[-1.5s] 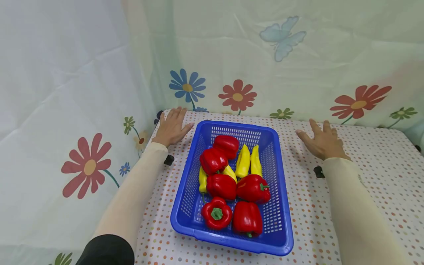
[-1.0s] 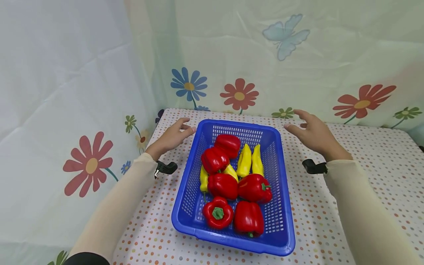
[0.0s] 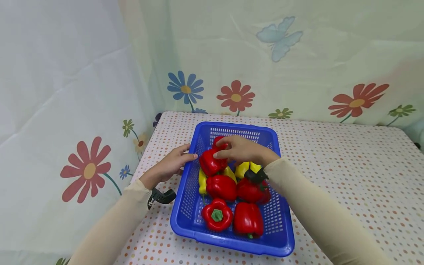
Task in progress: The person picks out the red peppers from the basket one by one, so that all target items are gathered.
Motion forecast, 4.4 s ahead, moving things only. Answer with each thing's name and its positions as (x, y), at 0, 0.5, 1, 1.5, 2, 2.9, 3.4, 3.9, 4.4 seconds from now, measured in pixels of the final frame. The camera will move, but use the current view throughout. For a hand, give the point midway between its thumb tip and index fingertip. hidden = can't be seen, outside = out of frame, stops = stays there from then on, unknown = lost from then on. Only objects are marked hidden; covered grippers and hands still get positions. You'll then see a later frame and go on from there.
red bell pepper: (213, 162) (211, 162) (213, 161) (232, 152) (254, 142) (286, 131) (297, 134) (301, 140) (301, 144)
right hand: (225, 153) (219, 158) (222, 158) (240, 148) (262, 137) (297, 125) (308, 127) (313, 133) (314, 137)

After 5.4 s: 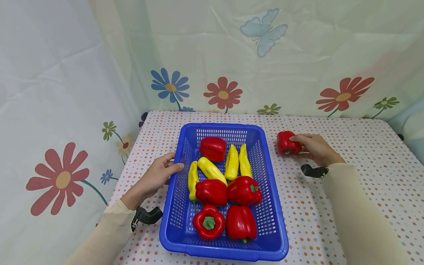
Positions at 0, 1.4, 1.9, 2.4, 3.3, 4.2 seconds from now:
right hand: (302, 137) (306, 135) (306, 135) (307, 134) (299, 111) (238, 129)

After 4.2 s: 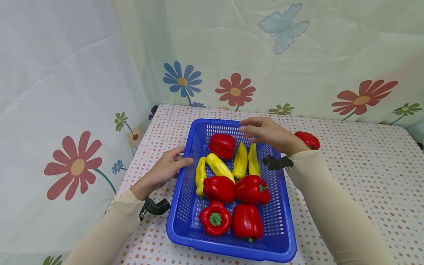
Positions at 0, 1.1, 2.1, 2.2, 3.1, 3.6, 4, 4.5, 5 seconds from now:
red bell pepper: (222, 146) (221, 149) (223, 143) (226, 141) (244, 132) (255, 130) (263, 126) (279, 123) (300, 124)
right hand: (249, 128) (233, 143) (237, 139) (240, 138) (259, 128) (270, 125) (279, 124) (295, 120) (316, 122)

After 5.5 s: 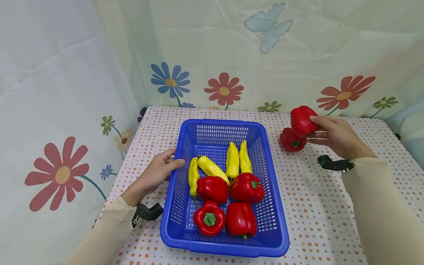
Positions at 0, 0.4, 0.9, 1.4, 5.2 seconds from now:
red bell pepper: (304, 121) (314, 122) (318, 127) (319, 131) hidden
right hand: (316, 119) (327, 118) (334, 121) (334, 125) unknown

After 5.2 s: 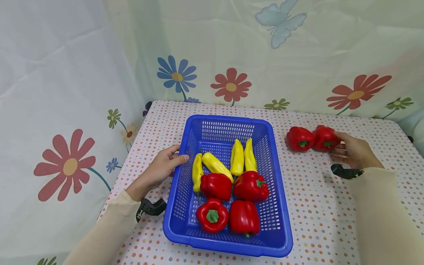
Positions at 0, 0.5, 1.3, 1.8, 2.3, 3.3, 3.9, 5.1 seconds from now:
red bell pepper: (250, 186) (250, 186) (250, 186) (250, 186) (250, 186) (250, 186) (250, 167) (292, 142)

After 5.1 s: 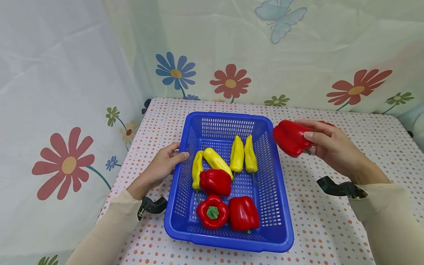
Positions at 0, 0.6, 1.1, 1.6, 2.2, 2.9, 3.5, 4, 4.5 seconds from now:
red bell pepper: (292, 138) (305, 145) (307, 150) (306, 156) stops
right hand: (307, 130) (322, 137) (324, 143) (323, 151) (320, 150) (320, 152) (319, 153) (321, 153) (324, 153)

